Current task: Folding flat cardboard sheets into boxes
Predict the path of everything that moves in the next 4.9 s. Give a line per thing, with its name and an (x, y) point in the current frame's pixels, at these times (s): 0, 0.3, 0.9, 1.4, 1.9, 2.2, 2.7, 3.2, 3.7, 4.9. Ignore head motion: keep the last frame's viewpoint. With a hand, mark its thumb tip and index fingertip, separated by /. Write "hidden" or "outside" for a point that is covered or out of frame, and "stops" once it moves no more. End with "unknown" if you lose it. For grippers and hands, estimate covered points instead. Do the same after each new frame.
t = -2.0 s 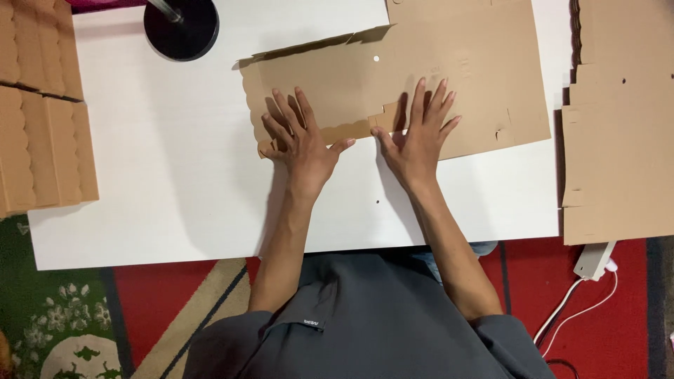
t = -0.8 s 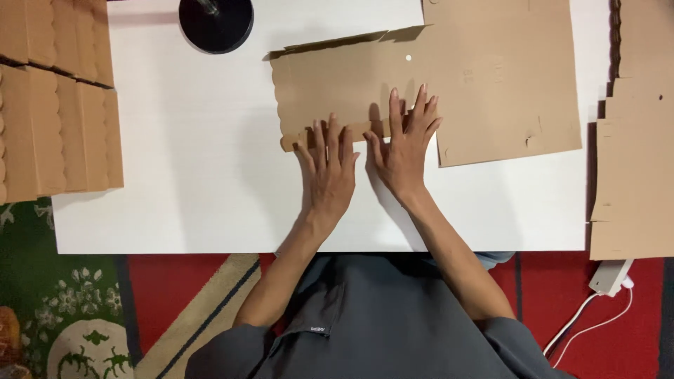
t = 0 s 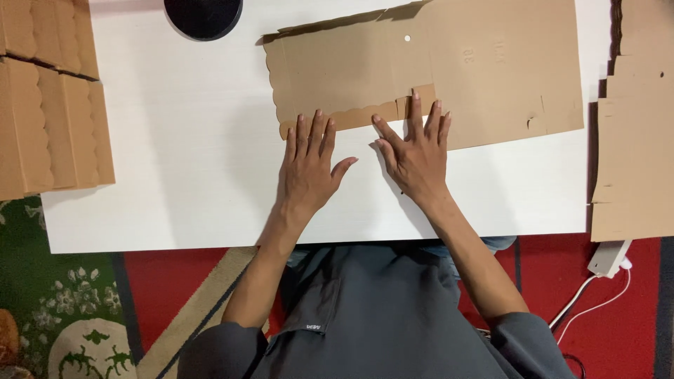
flat brown cardboard box blank: (434, 61) (435, 61) (434, 59) (432, 58) (428, 75) (428, 74) (430, 74) (430, 76) (431, 71) (425, 64)
left hand: (358, 160)/(333, 121) (366, 166)/(343, 122) (371, 173)/(352, 123) (366, 168)/(340, 124) (375, 178)/(351, 134) (354, 170)/(328, 134) (353, 163)/(326, 132) (356, 159)/(328, 132) (351, 160)/(343, 131) (349, 174)/(319, 142)
right hand: (377, 141)/(375, 118) (389, 142)/(389, 116) (375, 147)/(371, 124) (381, 143)/(381, 118) (378, 157)/(377, 132) (380, 155)/(378, 130) (383, 151)/(380, 128) (386, 149)/(392, 124) (357, 154)/(361, 129) (366, 156)/(364, 134)

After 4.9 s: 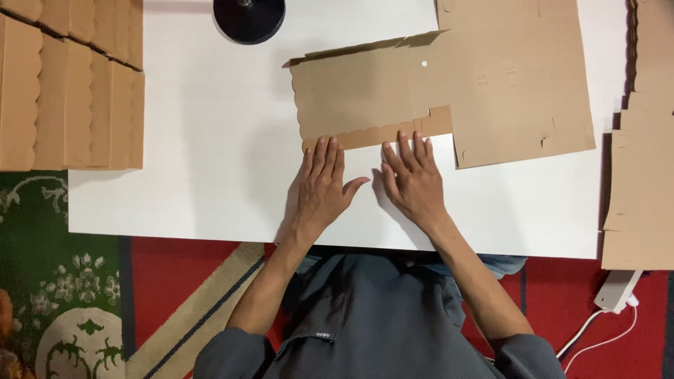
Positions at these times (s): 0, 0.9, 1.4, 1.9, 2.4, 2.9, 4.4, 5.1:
flat brown cardboard box blank: (451, 83) (465, 85) (459, 67) (463, 65) (465, 58) (461, 58) (483, 76) (479, 79)
left hand: (369, 180)/(342, 147) (396, 160)/(405, 129) (399, 149)/(398, 118) (393, 137)/(387, 109) (406, 136)/(404, 107) (356, 131)/(353, 110) (354, 155)/(345, 126) (327, 138)/(328, 115)
right hand: (386, 165)/(386, 144) (401, 150)/(407, 127) (403, 140)/(406, 116) (405, 130)/(406, 107) (411, 125)/(412, 101) (414, 125)/(411, 101) (403, 139)/(404, 140) (375, 158)/(375, 150)

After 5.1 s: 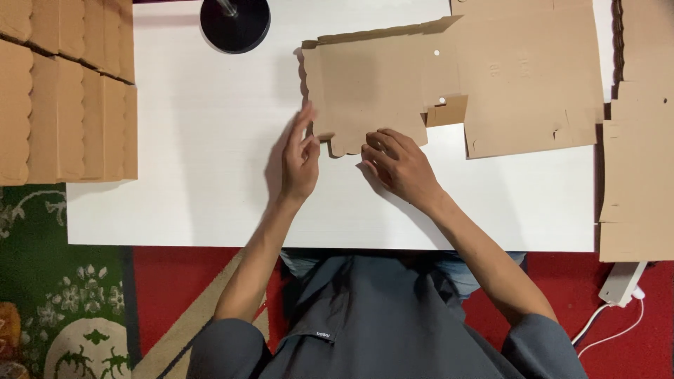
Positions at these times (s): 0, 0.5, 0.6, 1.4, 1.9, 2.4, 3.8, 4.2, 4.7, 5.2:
flat brown cardboard box blank: (462, 74) (460, 71) (462, 73) (455, 65) (453, 65) (457, 70) (461, 116) stops
left hand: (316, 140)/(315, 118) (335, 146)/(315, 101) (331, 150)/(317, 103) (319, 143)/(328, 104) (323, 150)/(340, 109) (345, 142)/(347, 114) (333, 117)/(331, 86) (324, 106)/(329, 84) (308, 103)/(329, 81) (331, 125)/(328, 97)
right hand: (364, 157)/(365, 150) (366, 102)/(364, 92) (359, 75)/(354, 59) (337, 46)/(325, 33) (329, 36)/(322, 22) (322, 54)/(320, 43) (338, 187)/(333, 168) (333, 156)/(327, 130) (334, 167)/(331, 139) (348, 174)/(337, 158)

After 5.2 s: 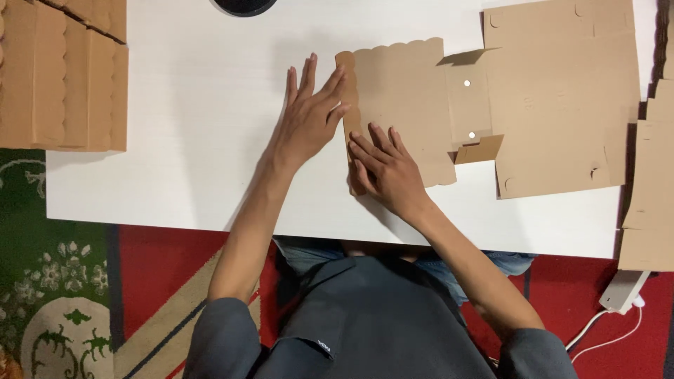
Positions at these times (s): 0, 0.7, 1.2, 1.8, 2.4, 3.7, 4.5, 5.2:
left hand: (346, 106)/(344, 75) (366, 183)/(358, 165) (349, 166)/(348, 165) (351, 157)/(351, 124) (355, 165)/(350, 137) (376, 163)/(345, 118) (392, 208)/(354, 172) (401, 228)/(355, 183)
right hand: (360, 163)/(349, 144) (336, 96)/(334, 76) (350, 142)/(344, 117) (352, 77)/(334, 60) (355, 66)/(340, 50) (348, 76)/(337, 52) (341, 101)/(333, 76) (345, 136)/(331, 119)

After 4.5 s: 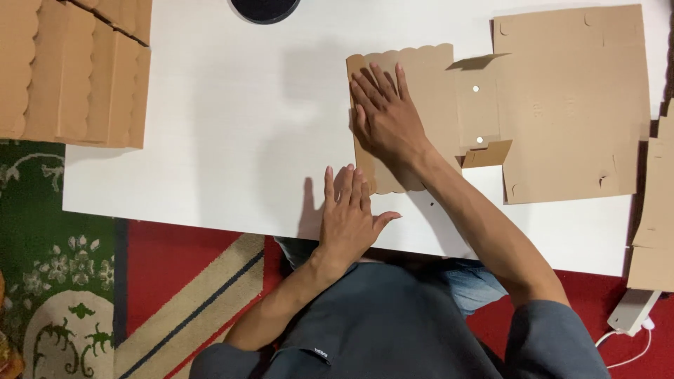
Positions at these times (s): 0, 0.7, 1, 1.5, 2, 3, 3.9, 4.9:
left hand: (401, 216)/(364, 180) (409, 237)/(365, 190) (409, 236)/(364, 185) (409, 232)/(365, 184) (405, 233)/(365, 188) (400, 224)/(363, 192) (396, 220)/(362, 177) (360, 84)/(361, 57)
right hand: (355, 110)/(348, 85) (357, 144)/(344, 127) (350, 116)/(340, 102) (352, 114)/(348, 88) (359, 142)/(352, 116) (367, 176)/(353, 152) (357, 130)/(349, 104) (365, 171)/(350, 150)

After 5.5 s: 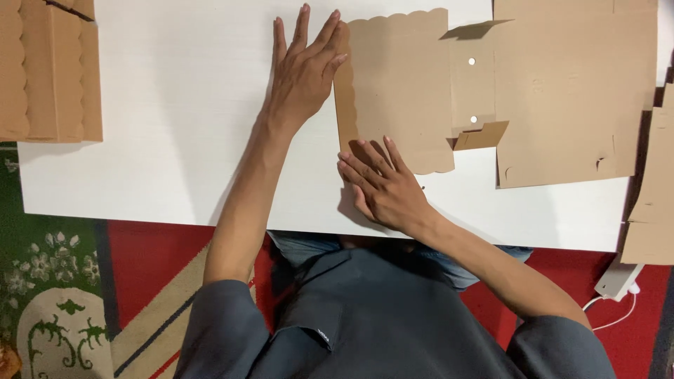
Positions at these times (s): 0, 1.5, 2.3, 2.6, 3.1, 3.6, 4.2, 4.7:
flat brown cardboard box blank: (494, 88) (496, 87) (497, 91) (493, 93) (481, 90) (483, 88) (488, 82) (479, 102)
left hand: (341, 55)/(342, 23) (355, 162)/(370, 145) (340, 174)/(335, 158) (313, 144)/(326, 151) (305, 130)/(311, 139) (316, 132)/(319, 137) (356, 148)/(341, 139) (426, 139)/(412, 76)
right hand: (354, 184)/(337, 161) (396, 180)/(386, 157) (391, 168)/(387, 159) (393, 169)/(388, 157) (456, 156)/(456, 130) (429, 128)/(436, 81) (422, 133)/(443, 24) (521, 37)/(497, 15)

